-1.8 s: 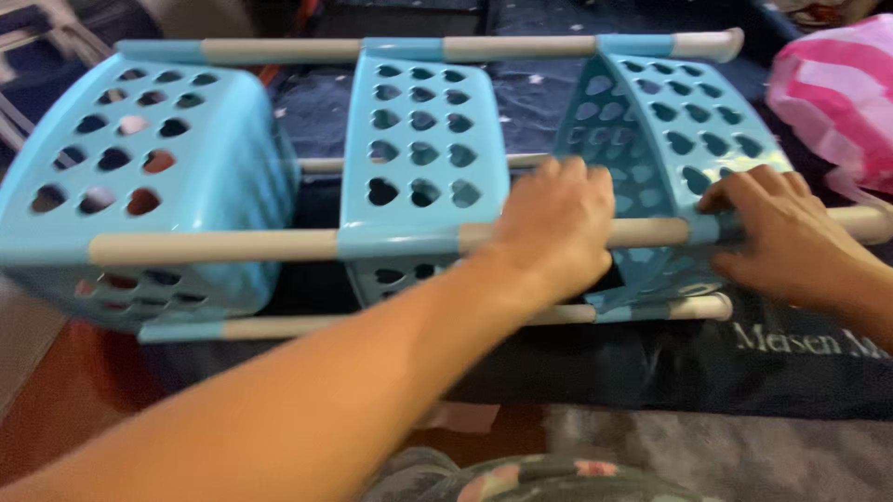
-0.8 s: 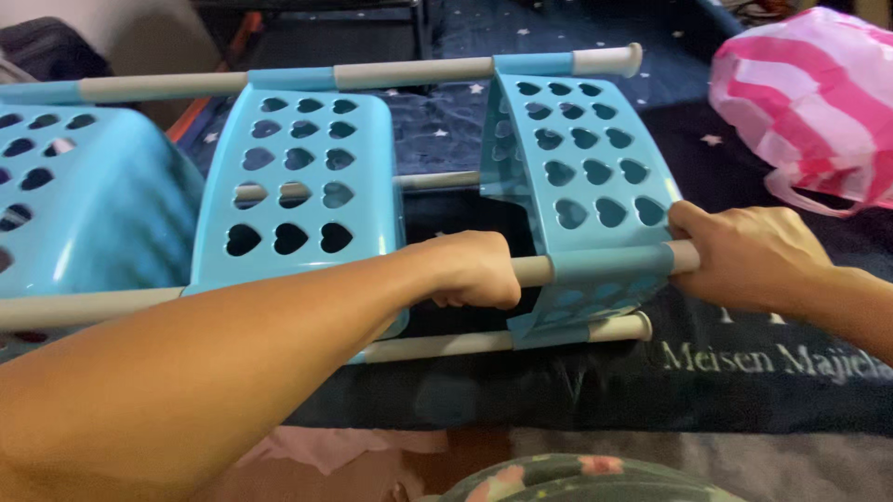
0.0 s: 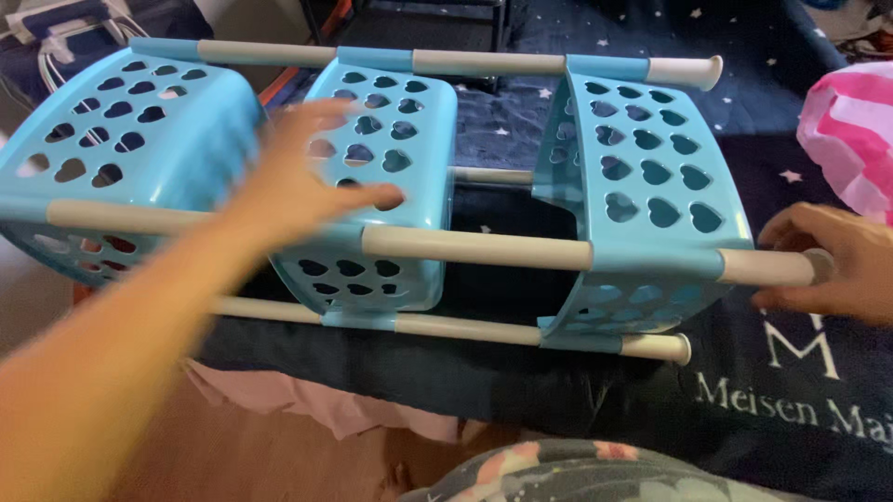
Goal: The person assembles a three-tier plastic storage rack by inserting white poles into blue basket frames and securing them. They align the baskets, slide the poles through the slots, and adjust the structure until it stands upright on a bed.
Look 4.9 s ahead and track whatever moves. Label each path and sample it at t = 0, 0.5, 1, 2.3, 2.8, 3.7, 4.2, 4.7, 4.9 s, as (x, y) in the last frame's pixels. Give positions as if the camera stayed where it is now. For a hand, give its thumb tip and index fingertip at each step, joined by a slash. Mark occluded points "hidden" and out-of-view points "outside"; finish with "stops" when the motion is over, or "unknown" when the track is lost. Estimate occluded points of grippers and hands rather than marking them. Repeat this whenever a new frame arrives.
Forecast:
blue three-tier plastic storage rack: (377, 195) (374, 194) (366, 193) (362, 143) (359, 191) (356, 192) (359, 175) stops
left hand: (392, 204)/(359, 115) (289, 156)/(260, 219) (278, 182)/(271, 235) (278, 195)/(291, 196) (237, 76)/(189, 100) (549, 222)/(554, 133) (547, 245)/(512, 230) (532, 219)/(529, 212) (560, 236)/(540, 225)
right hand: (757, 300)/(768, 242) (769, 291)/(771, 234) (745, 251)/(748, 259) (682, 186)/(723, 164) (693, 266)/(722, 232) (757, 284)/(764, 256) (785, 203)/(783, 220) (806, 177)/(793, 211) (794, 184)/(790, 207)

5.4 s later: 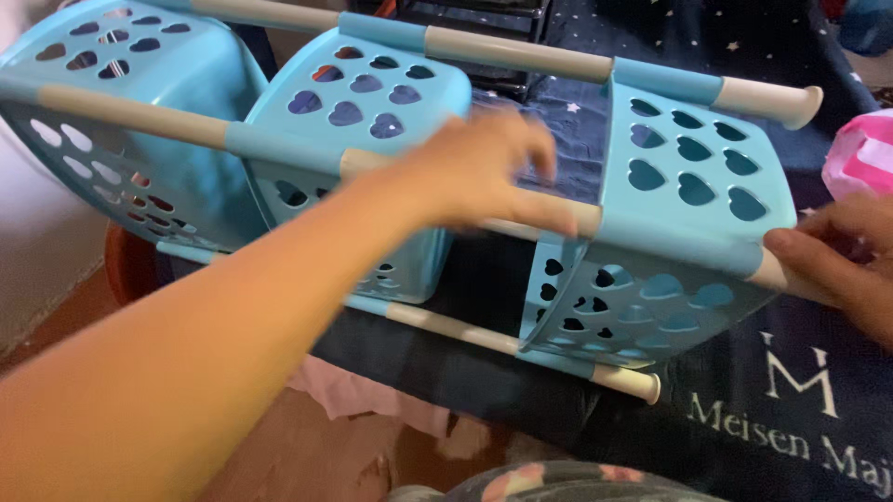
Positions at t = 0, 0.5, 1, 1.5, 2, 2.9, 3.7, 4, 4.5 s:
blue three-tier plastic storage rack: (363, 167) (375, 171) (373, 169) (375, 171) (371, 168) (380, 174) (389, 98) (390, 156) (391, 177)
left hand: (536, 228)/(515, 180) (170, 74)/(200, 103) (156, 93)/(192, 124) (215, 106)/(224, 119) (216, 119)/(215, 130) outside outside/(341, 3) (312, 135)/(315, 129) (536, 259)/(548, 192)
right hand: (770, 241)/(784, 244) (531, 258)/(572, 231) (510, 254)/(564, 231) (465, 242)/(508, 209) (466, 249)/(509, 233) (736, 76)/(767, 43) (798, 125)/(805, 107) (772, 228)/(786, 211) (746, 317)/(761, 272)

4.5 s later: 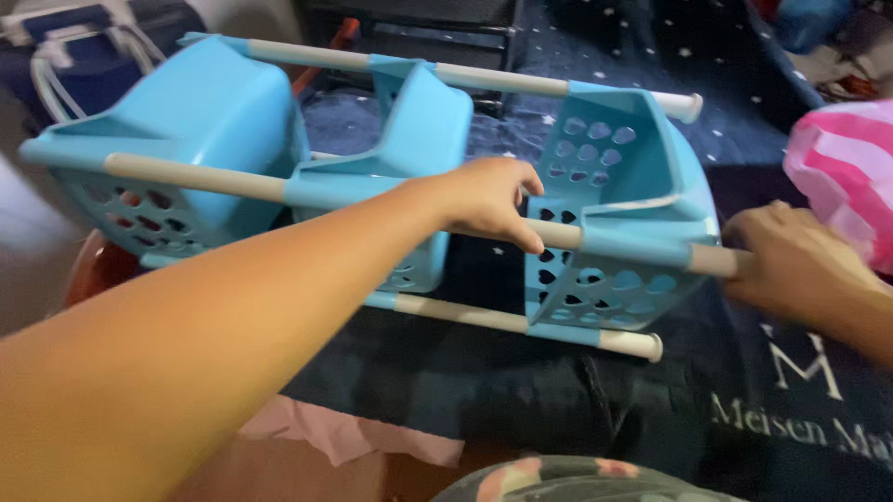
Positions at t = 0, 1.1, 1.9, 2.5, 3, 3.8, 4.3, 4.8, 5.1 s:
blue three-tier plastic storage rack: (384, 188) (383, 180) (389, 180) (388, 177) (385, 183) (378, 180) (378, 187) (385, 186) (389, 171)
left hand: (539, 252)/(541, 190) (525, 271)/(495, 268) (498, 265)/(499, 260) (501, 259)/(479, 255) (496, 258)/(492, 250) (273, 246)/(248, 235) (265, 232)/(262, 225) (286, 243)/(285, 223) (393, 85)/(383, 118)
right hand: (727, 288)/(735, 246) (737, 254)/(731, 268) (738, 265)/(751, 298) (750, 242)/(740, 262) (741, 250)/(725, 271) (475, 255)/(498, 241) (465, 262)/(496, 257) (471, 265)/(495, 252) (626, 129)/(659, 114)

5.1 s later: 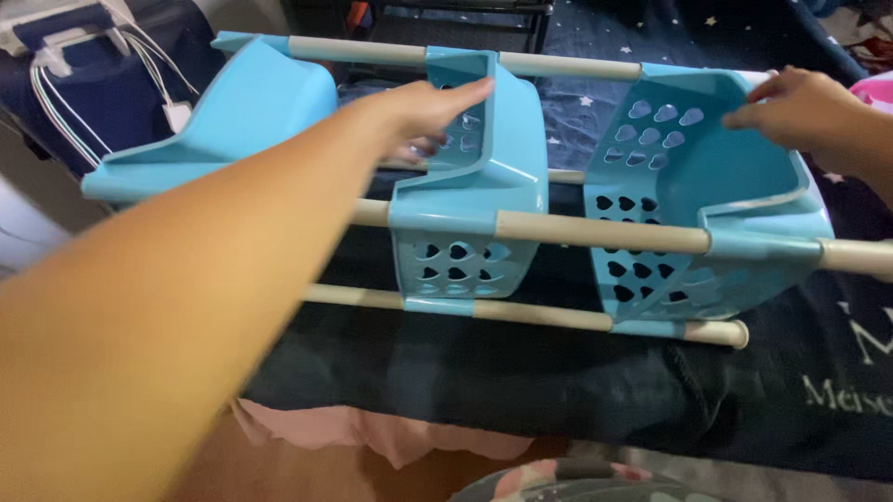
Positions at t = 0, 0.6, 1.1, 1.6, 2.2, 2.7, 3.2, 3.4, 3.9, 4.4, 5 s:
blue three-tier plastic storage rack: (472, 181) (467, 189) (506, 103) (484, 173) (473, 185) (482, 182) (484, 180) (482, 174) (492, 180) (508, 184) (499, 174)
left hand: (488, 92)/(456, 125) (490, 107)/(491, 122) (516, 88)/(512, 69) (501, 249)/(491, 238) (508, 337)/(459, 337) (698, 228)/(668, 191) (673, 227)/(648, 215) (670, 218)/(647, 212) (671, 226)/(640, 217) (661, 209)/(635, 210) (673, 222)/(632, 212)
right hand: (723, 122)/(752, 104) (733, 135)/(734, 129) (779, 114)/(824, 45) (769, 264)/(866, 208) (796, 301)/(859, 248) (875, 228)/(889, 180) (882, 223)/(885, 200) (881, 231)/(879, 208) (883, 232)/(873, 200) outside outside

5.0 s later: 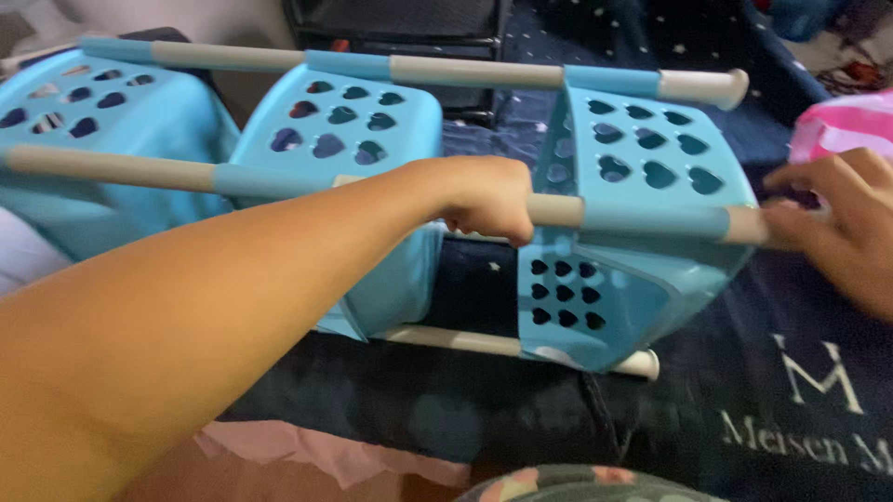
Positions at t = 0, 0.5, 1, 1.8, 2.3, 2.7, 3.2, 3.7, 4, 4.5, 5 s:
left hand: (515, 242)/(486, 231) (503, 234)/(496, 224) (512, 237)/(493, 230) (509, 236)/(500, 219) (520, 240)/(505, 222) (506, 246)/(492, 231) (528, 243)/(510, 236) (534, 245)/(524, 221) (518, 247)/(483, 237) (512, 230)/(511, 216) (523, 239)/(490, 231)
right hand: (769, 214)/(777, 193) (734, 225)/(743, 218) (759, 258)/(745, 211) (754, 250)/(761, 194) (792, 183)/(774, 207) (775, 188)/(768, 202) (770, 185)/(774, 216) (748, 190)/(745, 220) (782, 188)/(773, 209) (769, 217)/(751, 206) (797, 187)/(787, 213)

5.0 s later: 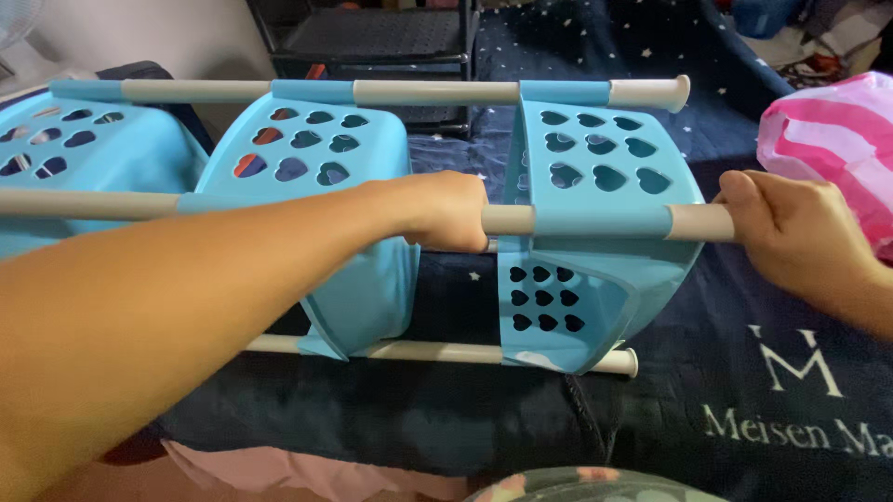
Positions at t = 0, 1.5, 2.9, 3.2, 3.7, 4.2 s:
blue three-tier plastic storage rack: (318, 216) (300, 222) (289, 147) (298, 134) (306, 221) (304, 233)
left hand: (481, 249)/(450, 242) (177, 242)/(184, 232) (243, 51)/(248, 79) (252, 117)/(252, 109) (264, 263)/(255, 240) (267, 305)/(248, 280)
right hand: (736, 184)/(732, 208) (439, 244)/(475, 229) (634, 163)/(646, 95) (614, 151)/(681, 102) (620, 301)/(684, 248) (618, 344)/(690, 300)

